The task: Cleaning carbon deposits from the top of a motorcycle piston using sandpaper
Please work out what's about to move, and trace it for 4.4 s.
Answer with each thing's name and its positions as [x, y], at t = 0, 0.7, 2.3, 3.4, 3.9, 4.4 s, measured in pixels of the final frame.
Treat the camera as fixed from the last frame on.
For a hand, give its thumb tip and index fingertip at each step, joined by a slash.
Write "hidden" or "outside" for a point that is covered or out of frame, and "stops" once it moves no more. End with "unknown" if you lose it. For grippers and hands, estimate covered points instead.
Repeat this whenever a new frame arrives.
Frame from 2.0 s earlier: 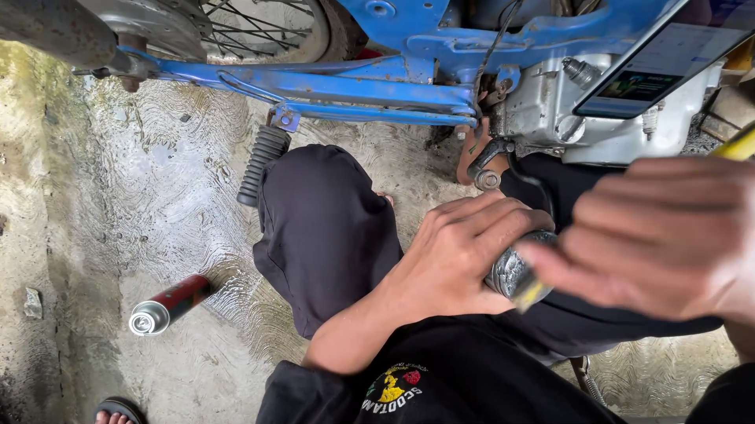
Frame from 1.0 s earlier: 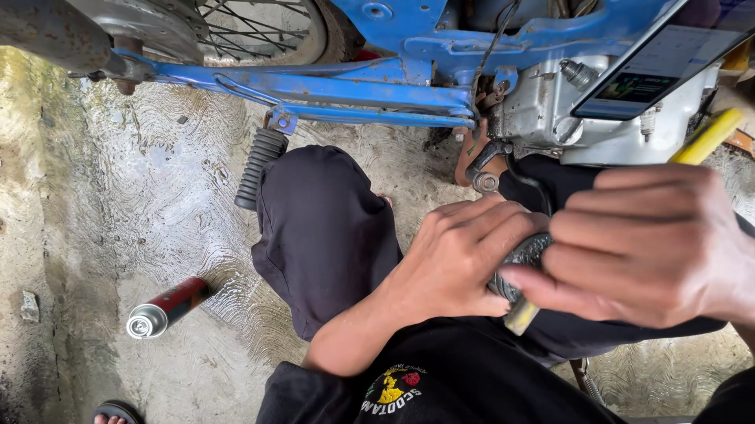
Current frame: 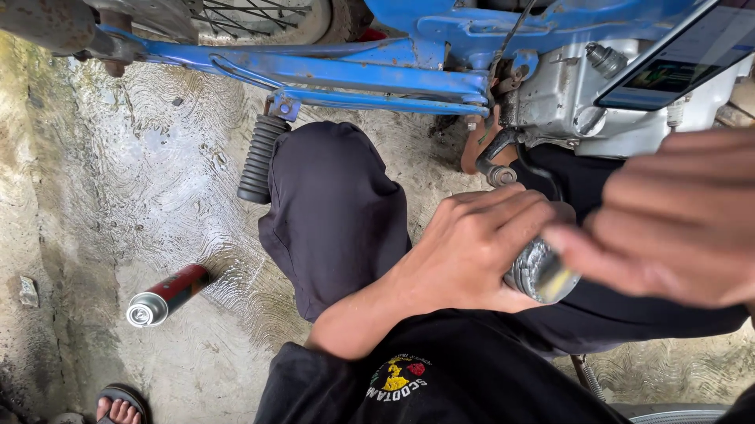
grey metal piston: [537, 269] [537, 267] [550, 262] [662, 202] [558, 181] [550, 211]
yellow-handled wire brush: [649, 224] [642, 234] [668, 217] hidden hidden [607, 241]
left hand: [564, 289]/[562, 218] [561, 272]/[557, 219] [571, 272]/[572, 220] [621, 196]/[661, 104] [557, 241]/[586, 118] [564, 229]/[574, 150]
right hand: [541, 252]/[634, 246] [550, 240]/[639, 241] [578, 243]/[658, 235] unknown

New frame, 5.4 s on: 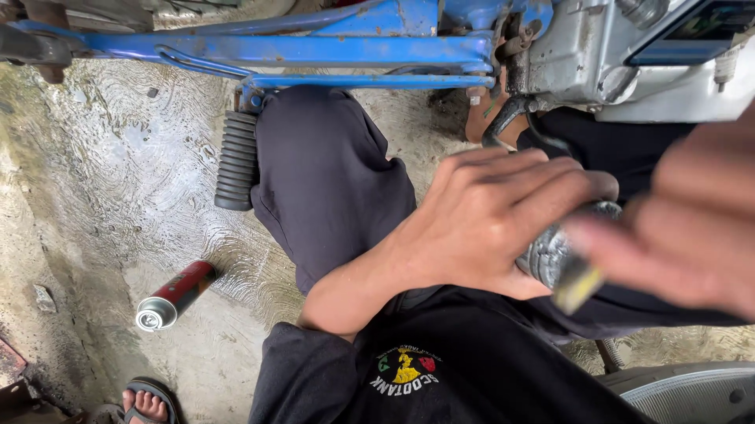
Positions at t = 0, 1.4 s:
left hand: [595, 277]/[606, 184] [584, 256]/[609, 187]
right hand: [582, 224]/[665, 230] [567, 231]/[673, 223]

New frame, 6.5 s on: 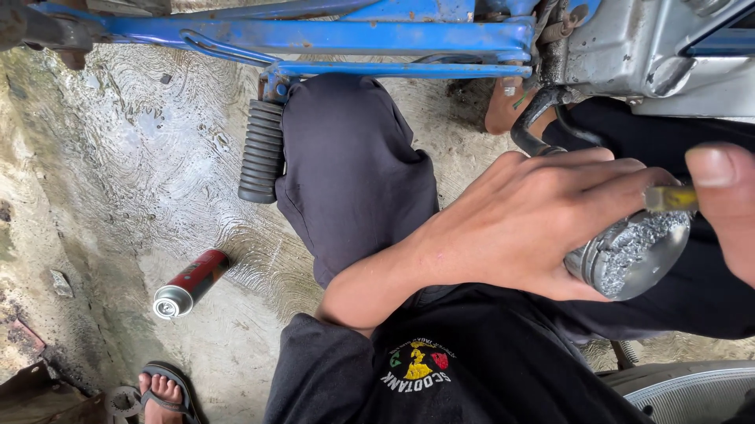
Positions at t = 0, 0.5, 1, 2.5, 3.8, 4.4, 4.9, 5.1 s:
grey metal piston: [625, 251] [607, 258] [607, 249] [597, 247] [602, 248] [601, 247] stops
yellow-handled wire brush: [714, 198] [712, 247] [682, 275] [684, 299] [682, 286] [678, 265] [675, 260] [685, 261]
left hand: [626, 275]/[666, 189] [630, 270]/[668, 195] [616, 266]/[665, 194] [599, 260]/[655, 201] [617, 275]/[658, 205] [631, 282]/[656, 204] [621, 272]/[649, 205] [605, 276]/[655, 203]
right hand: [736, 172]/[675, 197] [626, 233]/[706, 265] [626, 248]/[726, 260] [576, 312]/[703, 296] [590, 296]/[734, 265] [593, 263]/[703, 245] [590, 253]/[690, 234] [596, 269]/[710, 244]

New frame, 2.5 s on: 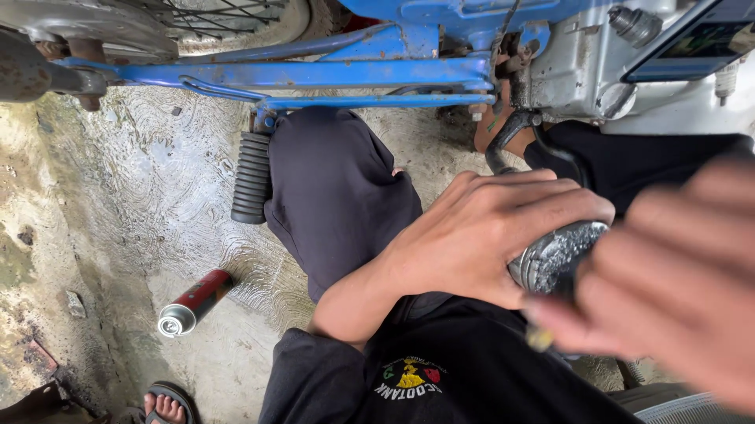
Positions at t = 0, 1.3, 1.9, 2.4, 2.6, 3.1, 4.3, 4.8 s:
yellow-handled wire brush: [619, 300] [622, 289] [625, 271] [624, 266] [630, 266] [647, 226] [632, 230] [625, 257]
left hand: [559, 268]/[601, 211] [571, 281]/[601, 214] [581, 287]/[600, 214] [574, 279]/[594, 215] [563, 283]/[599, 213] [583, 282]/[597, 212] [574, 287]/[592, 220] [565, 277]/[600, 208]
right hand: [525, 315]/[639, 298] [541, 301]/[669, 269] [549, 271]/[649, 251] [547, 261]/[637, 241] [550, 275]/[654, 250] [566, 230]/[647, 216] [566, 219]/[661, 213] [556, 257]/[654, 245]

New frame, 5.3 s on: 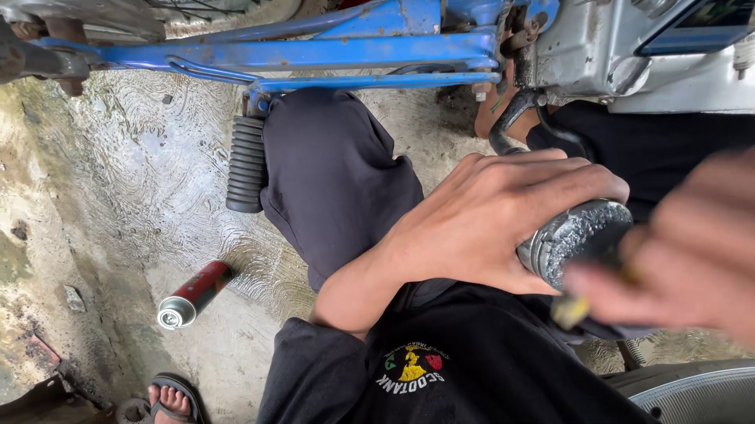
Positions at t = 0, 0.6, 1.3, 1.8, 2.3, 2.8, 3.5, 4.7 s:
yellow-handled wire brush: [643, 271] [641, 246] [640, 251] [684, 197] [709, 196] [698, 207] [635, 278] [665, 225]
left hand: [593, 271]/[616, 193] [572, 269]/[615, 194] [590, 261]/[617, 198] [584, 271]/[611, 188] [585, 269]/[618, 187] [584, 264]/[616, 191] [579, 271]/[613, 194] [592, 270]/[615, 196]
right hand: [590, 280]/[667, 240] [552, 274]/[655, 248] [572, 235]/[670, 231] [595, 169]/[665, 203] [622, 175]/[688, 217] [620, 190]/[699, 215] [569, 267]/[648, 248] [581, 242]/[654, 239]

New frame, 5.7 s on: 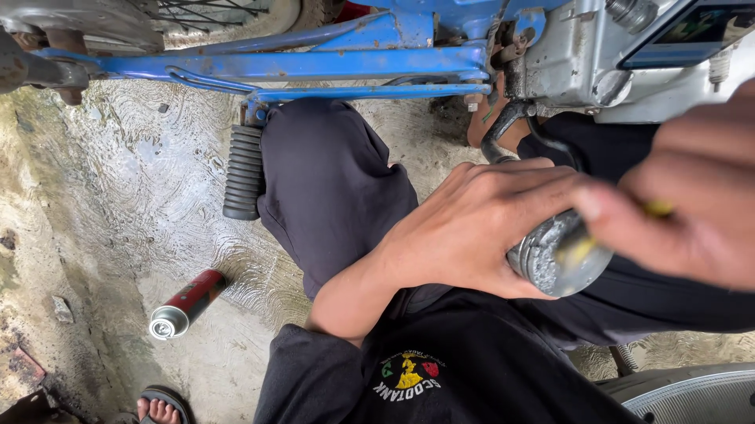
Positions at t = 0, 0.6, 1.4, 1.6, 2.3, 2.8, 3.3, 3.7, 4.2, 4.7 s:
grey metal piston: [557, 253] [554, 260] [514, 245] [502, 218] [502, 194] [510, 191] [507, 183] [504, 179] [516, 181] [528, 179]
yellow-handled wire brush: [655, 210] [657, 236] [668, 226] [670, 224] [599, 262] [609, 259] [657, 214] [614, 235] [656, 218] [688, 193]
left hand: [570, 282]/[598, 187] [585, 270]/[595, 203] [547, 340]/[576, 225] [522, 302]/[565, 197] [520, 223]/[560, 155] [533, 221]/[563, 150] [533, 205]/[554, 133] [534, 199]/[548, 130] [523, 214]/[556, 114] [511, 186]/[570, 109]
right hand: [584, 200]/[643, 203] [589, 213]/[661, 223] unknown

